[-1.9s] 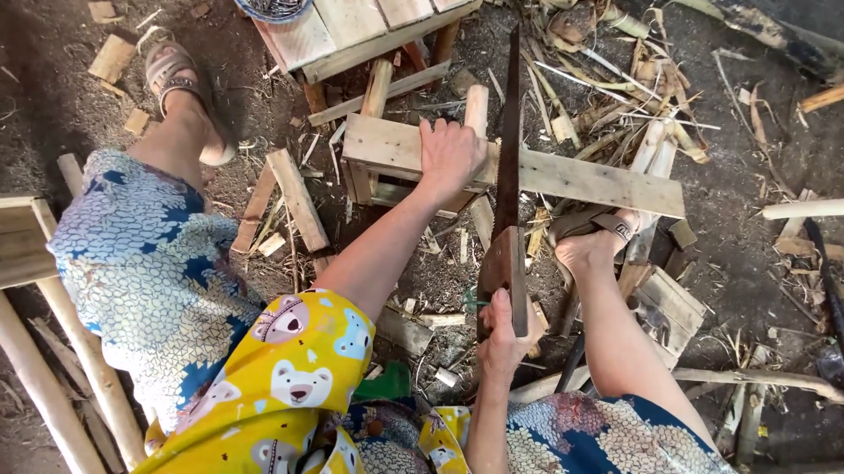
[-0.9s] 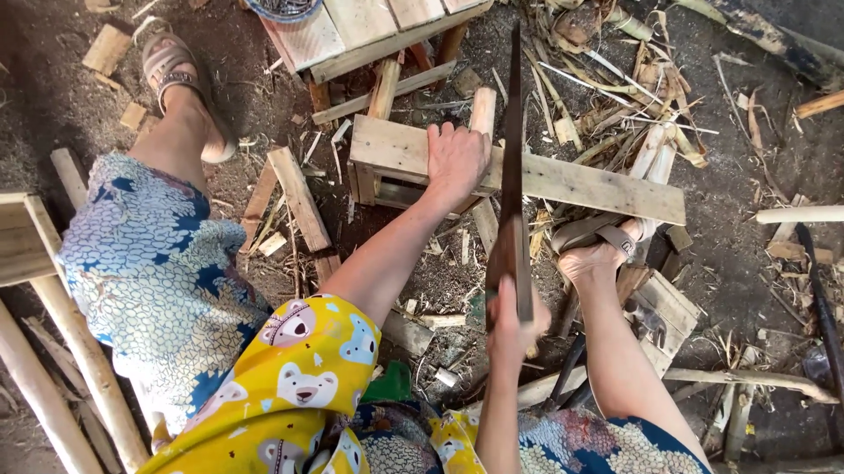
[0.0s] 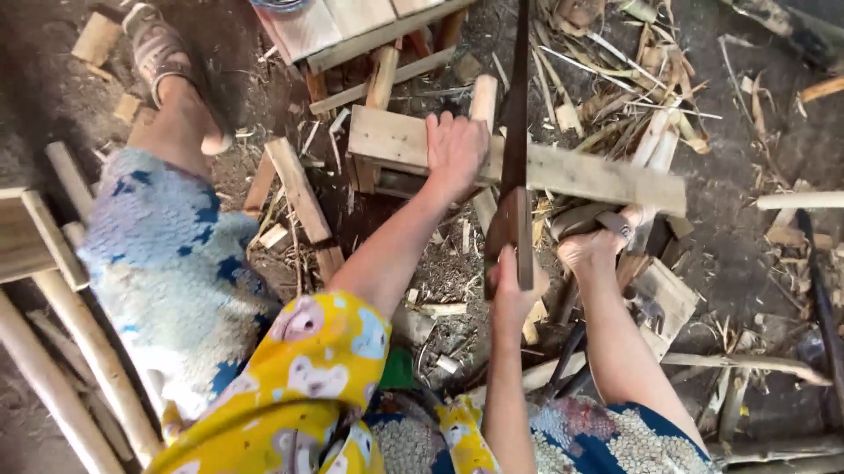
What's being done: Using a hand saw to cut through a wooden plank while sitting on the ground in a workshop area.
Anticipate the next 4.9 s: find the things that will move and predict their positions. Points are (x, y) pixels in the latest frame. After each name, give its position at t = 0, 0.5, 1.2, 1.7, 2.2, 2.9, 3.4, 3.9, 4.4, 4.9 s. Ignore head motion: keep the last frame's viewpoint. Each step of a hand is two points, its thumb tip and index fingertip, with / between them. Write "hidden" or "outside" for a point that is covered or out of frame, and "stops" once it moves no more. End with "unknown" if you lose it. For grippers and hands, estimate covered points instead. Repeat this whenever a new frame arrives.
hand saw with wooden handle: (514, 165) (501, 254) (513, 248) (513, 248) (522, 227) (526, 257) (525, 253) (518, 208) (513, 174) (522, 160)
right hand: (613, 223)/(596, 210) (602, 222)/(599, 222) (625, 208)/(605, 223) (626, 202)/(606, 220) (626, 212)/(609, 216) (615, 214)/(593, 205) (593, 225)/(584, 214) (599, 219)/(592, 211) (607, 230)/(593, 217) (602, 221)/(592, 211)

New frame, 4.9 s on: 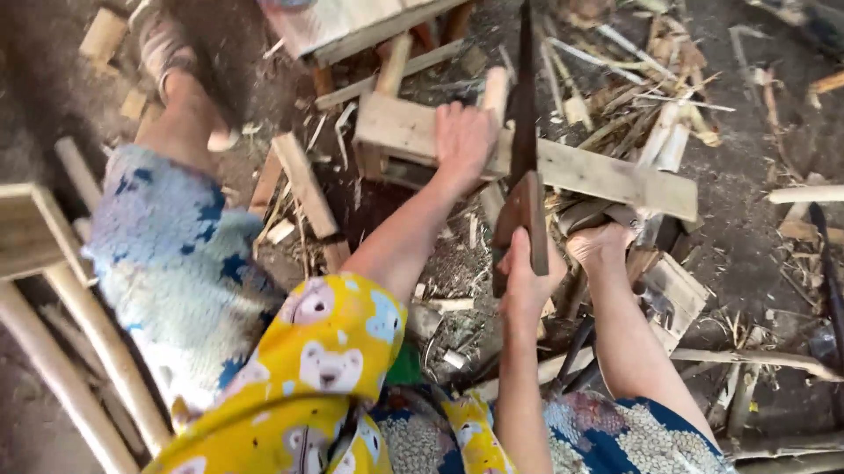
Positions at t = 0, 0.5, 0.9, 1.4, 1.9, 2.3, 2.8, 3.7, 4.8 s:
hand saw with wooden handle: (524, 151) (513, 201) (524, 169) (512, 248) (520, 256) (527, 262) (528, 263) (533, 240) (513, 251)
left hand: (486, 125)/(480, 139) (486, 134)/(480, 149) (485, 114)/(481, 133) (492, 144)/(471, 118) (414, 164)/(440, 126) (432, 189)/(450, 121) (455, 167)/(446, 108) (431, 156)/(452, 116) (483, 122)/(468, 143)
right hand: (607, 212)/(596, 202) (501, 288)/(499, 289) (510, 258)/(502, 279) (504, 350)/(503, 345) (522, 360)/(525, 345) (530, 364)/(530, 358) (531, 359)/(529, 357) (518, 343)/(524, 347) (521, 369)/(521, 358)

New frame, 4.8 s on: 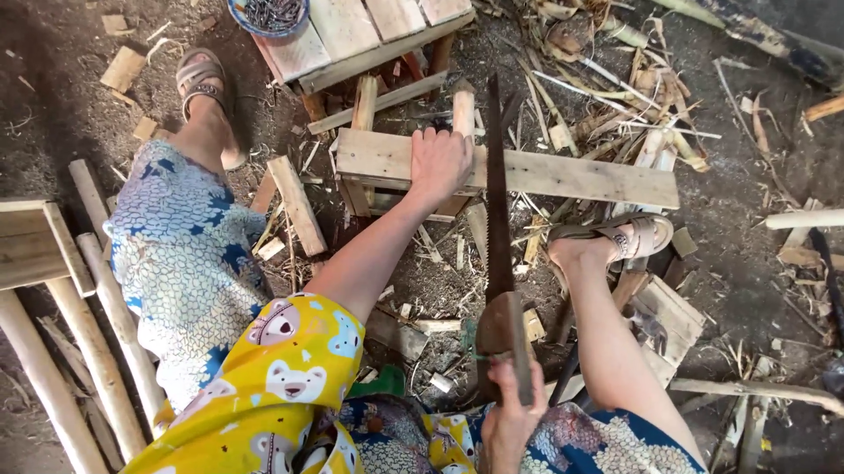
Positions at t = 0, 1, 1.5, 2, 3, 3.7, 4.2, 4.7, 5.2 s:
hand saw with wooden handle: (500, 261) (480, 326) (465, 314) stops
long flat wooden plank: (510, 171) (505, 175) (511, 168) (519, 166) (516, 162) (520, 161) (528, 167) (538, 153) (523, 174)
left hand: (466, 141)/(454, 160) (473, 147)/(461, 157) (470, 140)/(459, 153) (474, 135)/(461, 150) (472, 133)/(460, 145) (472, 132)/(461, 145) (475, 133)/(463, 148) (487, 123)/(471, 136) (475, 148)/(461, 153)
right hand: (501, 367)/(503, 359) (605, 231)/(587, 224) (602, 228)/(596, 223) (612, 229)/(609, 225) (604, 229)/(602, 223) (604, 234)/(604, 230) (611, 232)/(605, 233) (603, 255)/(596, 247) (618, 195)/(599, 217)

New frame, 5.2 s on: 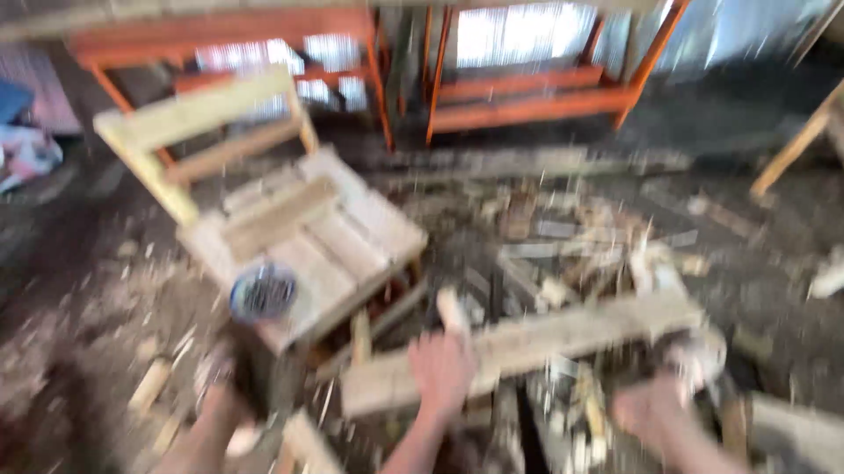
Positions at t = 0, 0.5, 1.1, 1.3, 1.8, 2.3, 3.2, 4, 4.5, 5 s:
hand saw with wooden handle: (531, 445) (531, 445) outside outside outside outside hidden outside outside (515, 473)
long flat wooden plank: (521, 346) (510, 321) (504, 328) (505, 326) (504, 329) (504, 334) (496, 332) (525, 326) (517, 323) (512, 333)
left hand: (463, 340)/(453, 348) (451, 315)/(447, 325) (452, 317)/(447, 329) (454, 318)/(449, 330) (455, 321)/(449, 332) (455, 321)/(450, 333) (460, 318)/(453, 322) (468, 358)/(463, 331) (458, 353)/(454, 327) (454, 364)/(453, 331)
right hand: (633, 321)/(628, 350) (634, 337)/(632, 338) (633, 340)/(629, 341) (628, 379)/(632, 364) (627, 343)/(626, 352) (651, 360)/(629, 359) unknown

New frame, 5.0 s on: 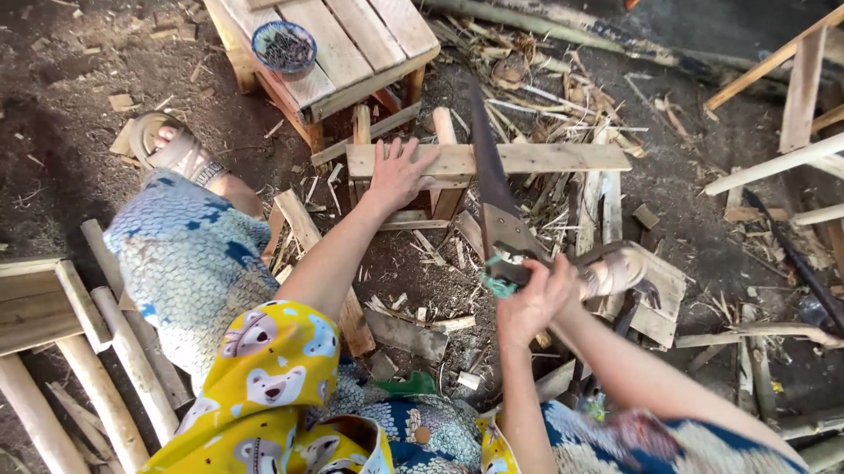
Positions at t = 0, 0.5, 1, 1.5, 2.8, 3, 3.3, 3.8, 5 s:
hand saw with wooden handle: (496, 198) (510, 207) (514, 194) (500, 198) (482, 198) (481, 196) (481, 222) (483, 227) (490, 217)
long flat wooden plank: (488, 159) (489, 169) (487, 172) (483, 173) (486, 181) (487, 179) (486, 180) (484, 185) (491, 179)
left hand: (430, 179)/(437, 149) (421, 204)/(428, 149) (448, 150)/(432, 166) (438, 148)/(427, 174) (448, 152)/(442, 180) (449, 149)/(443, 180) (443, 154)/(441, 177) (440, 157)/(439, 180) (446, 148)/(443, 160)
right hand: (512, 274)/(526, 263) (520, 287)/(532, 261) (515, 261)/(513, 268) (519, 269)/(516, 275) (495, 270)/(492, 279) (491, 267)/(488, 276) (489, 300)/(485, 300) (490, 305)/(486, 309) (492, 295)/(488, 302)

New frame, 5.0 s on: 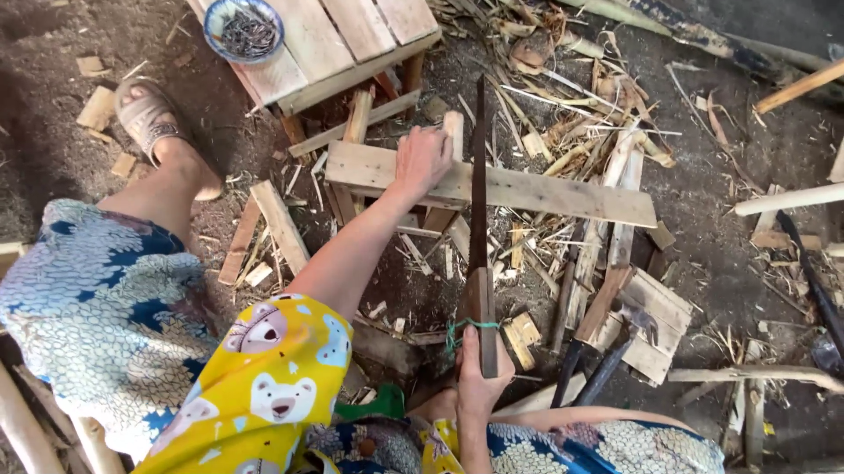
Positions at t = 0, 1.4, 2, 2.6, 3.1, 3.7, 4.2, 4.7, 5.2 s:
hand saw with wooden handle: (477, 244) (473, 244) (473, 245) (473, 239) (474, 258) (471, 208) (473, 256) (472, 271) (469, 267)
left hand: (444, 146)/(440, 158) (434, 204)/(421, 150) (445, 161)/(435, 174) (446, 151)/(438, 177) (446, 154)/(441, 175) (446, 145)/(438, 162) (444, 152)/(437, 175) (445, 152)/(440, 179) (447, 149)/(438, 164)
right hand: (468, 332)/(463, 337) (463, 331)/(461, 337) (484, 337)/(471, 330) (478, 329)/(470, 325) (486, 333)/(469, 352) (482, 273)/(466, 309) (482, 346)/(469, 348) (479, 358)/(464, 365) (478, 372)/(465, 376)

